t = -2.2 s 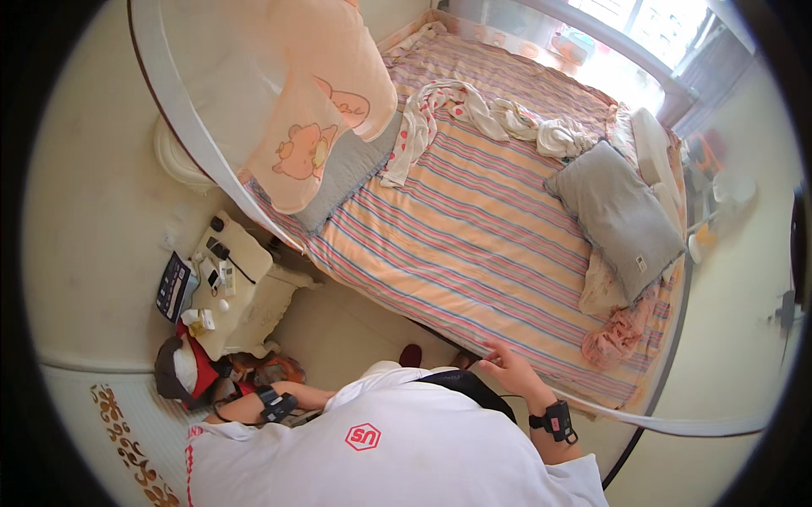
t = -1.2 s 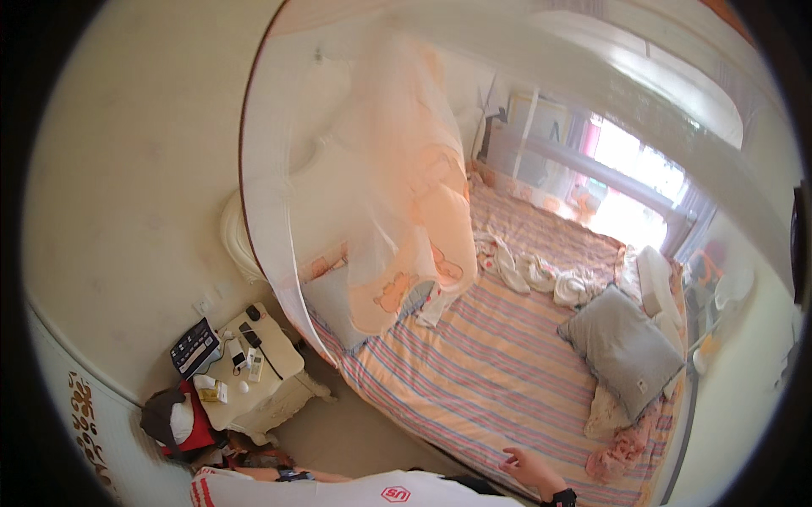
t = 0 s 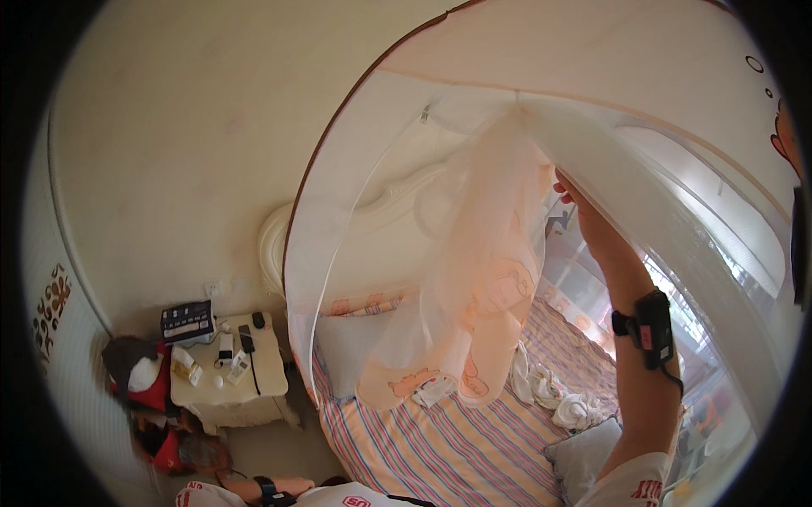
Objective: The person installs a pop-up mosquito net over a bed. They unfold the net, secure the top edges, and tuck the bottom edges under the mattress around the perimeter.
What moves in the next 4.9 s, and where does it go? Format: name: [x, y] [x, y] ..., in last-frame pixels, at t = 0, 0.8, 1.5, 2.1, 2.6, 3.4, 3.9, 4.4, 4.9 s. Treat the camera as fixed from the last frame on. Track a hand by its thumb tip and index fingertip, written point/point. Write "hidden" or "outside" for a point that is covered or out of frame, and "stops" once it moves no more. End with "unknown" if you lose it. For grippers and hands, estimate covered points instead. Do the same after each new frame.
white mesh mosquito net flap with peach cartoon trim: [488, 228] [476, 220] [471, 221] [487, 213] [487, 206] [454, 295] [488, 399] [530, 493] outside
left hand: [311, 496]/[312, 493] [499, 126]/[514, 98] [504, 112]/[526, 100] [526, 108]/[529, 99] [535, 95]/[540, 87] [495, 194]/[488, 151] [419, 327]/[416, 328] [380, 250]/[377, 258] [338, 285]/[332, 277]
right hand: [555, 173]/[555, 172] [549, 123]/[545, 118] [543, 114]/[543, 103] [566, 112]/[562, 104] [573, 100]/[572, 95] [504, 291]/[526, 290] [645, 435]/[661, 421] unknown

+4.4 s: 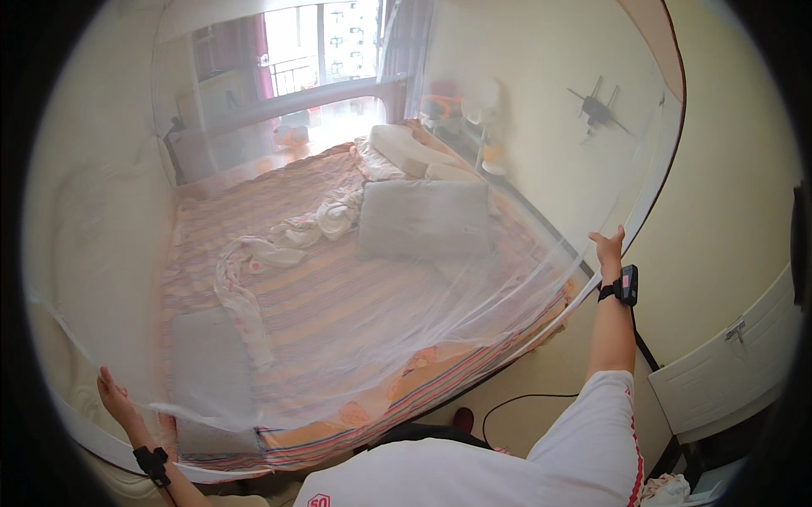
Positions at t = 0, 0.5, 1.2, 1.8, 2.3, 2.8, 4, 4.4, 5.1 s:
white mesh mosquito net flap with peach cartoon trim: [393, 311] [485, 324] [608, 264] [617, 224] [643, 171] [524, 267] [496, 392] [513, 376] [516, 390]
left hand: [103, 369]/[112, 374] [139, 428]/[134, 429] [564, 382]/[562, 382] [657, 214]/[656, 190] [659, 176]/[655, 159] [570, 252]/[575, 247] [467, 451]/[445, 439] [489, 436]/[478, 429] [391, 501]/[383, 486]
right hand: [595, 231]/[618, 224] [608, 259]/[600, 252] [729, 189]/[713, 164] [680, 223]/[673, 189] [678, 157]/[680, 150] [589, 260]/[585, 250] [672, 356]/[676, 349] [746, 315]/[746, 316] [693, 293]/[690, 288]

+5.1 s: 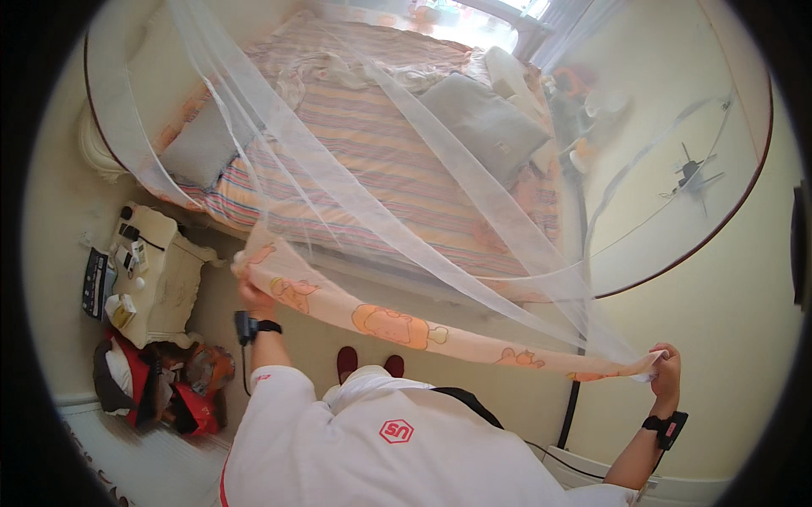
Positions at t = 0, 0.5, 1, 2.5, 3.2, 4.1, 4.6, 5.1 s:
white mesh mosquito net flap with peach cartoon trim: [412, 260] [383, 279] [376, 291] [381, 275] [389, 282] [369, 279] [393, 257] [390, 239]
left hand: [241, 269]/[250, 256] [141, 265]/[139, 242] [164, 290]/[159, 296] [370, 323]/[377, 298] [341, 299]/[336, 296] [262, 310]/[262, 301] [254, 232]/[263, 220] [170, 176]/[172, 172]
right hand: [656, 359]/[657, 350] [628, 335]/[621, 338] [617, 342]/[620, 331] [472, 370]/[454, 384] [480, 364]/[469, 354] [470, 348]/[478, 335] [531, 312]/[533, 308] [599, 322]/[600, 325]

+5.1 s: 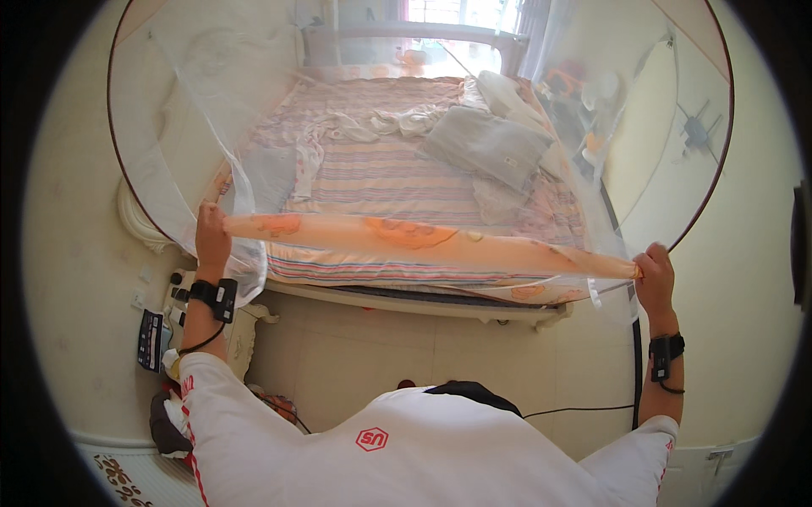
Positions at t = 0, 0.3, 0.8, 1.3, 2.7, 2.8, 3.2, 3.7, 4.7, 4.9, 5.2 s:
white mesh mosquito net flap with peach cartoon trim: [419, 222] [403, 235] [387, 222] [394, 172] [363, 31] [364, 30] [336, 26] [357, 24] outside outside [420, 9]
left hand: [223, 217]/[225, 213] [213, 229]/[212, 223] [180, 216]/[179, 209] [182, 187]/[179, 171] [182, 90]/[182, 85] [184, 90]/[184, 84] [184, 70]/[181, 65] [178, 61]/[177, 55] [172, 54]/[168, 43] unknown
right hand: [635, 262]/[636, 264] [637, 263]/[642, 258] [631, 241]/[634, 235] [640, 200]/[645, 198] [618, 68]/[612, 57] [624, 71]/[616, 54] [623, 72]/[616, 55] [618, 81]/[610, 55] [612, 24]/[611, 17] [608, 19]/[608, 6] [608, 16]/outside

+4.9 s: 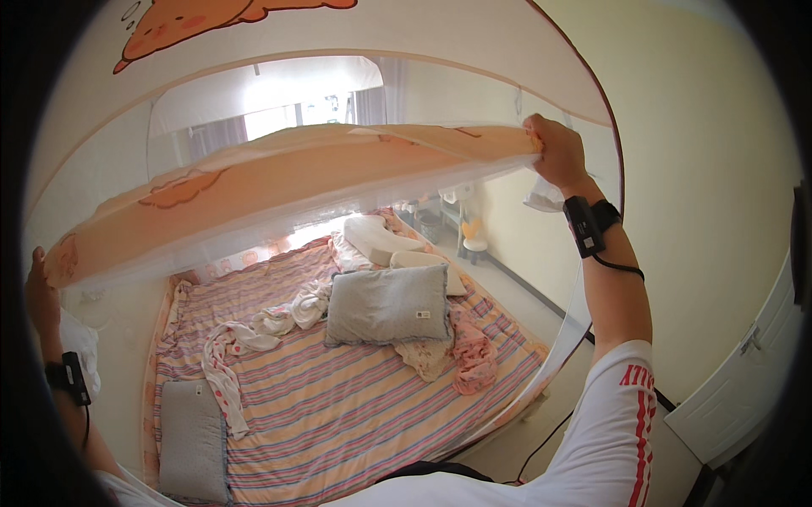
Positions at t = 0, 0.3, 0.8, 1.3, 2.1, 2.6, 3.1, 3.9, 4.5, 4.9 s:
white mesh mosquito net flap with peach cartoon trim: [292, 171] [327, 206] [400, 230] [416, 154] [440, 159] [446, 160] [441, 160] [446, 149] [450, 149] [443, 148]
right hand: [527, 140]/[526, 125] [522, 134]/[511, 98] [507, 126]/[499, 97] [516, 113]/[521, 88] [511, 105]/[519, 93] [505, 105]/[508, 90] [508, 101]/[513, 93] [513, 88]/[521, 85] [525, 111]/[530, 106] [521, 109]/[519, 102]

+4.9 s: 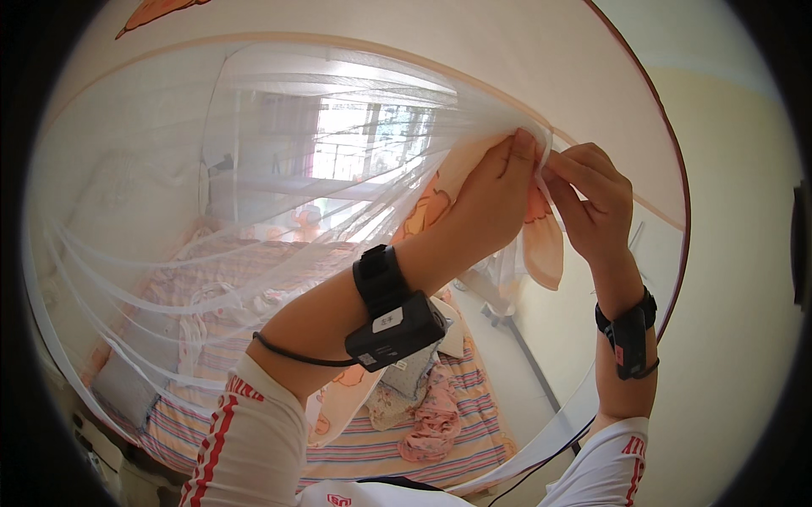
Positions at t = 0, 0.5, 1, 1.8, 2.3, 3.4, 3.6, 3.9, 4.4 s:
white mesh mosquito net flap with peach cartoon trim: [400, 203] [399, 206] [391, 205] [382, 211] [372, 194] [370, 189] [373, 190] [371, 186] [374, 195]
left hand: [522, 129]/[544, 163] [552, 166]/[551, 184] [549, 184]/[546, 179] [511, 169]/[525, 163] [498, 180]/[507, 176] [528, 162]/[532, 148] [528, 164]/[533, 148] [523, 160]/[526, 150] [529, 170]/[534, 161]
right hand: [549, 173]/[546, 159] [553, 162]/[555, 151] [553, 174]/[558, 167] [521, 162]/[522, 147] [515, 162]/[518, 147] [546, 172]/[540, 151] [549, 169]/[542, 149] [544, 165]/[543, 152] [553, 177]/[551, 156]

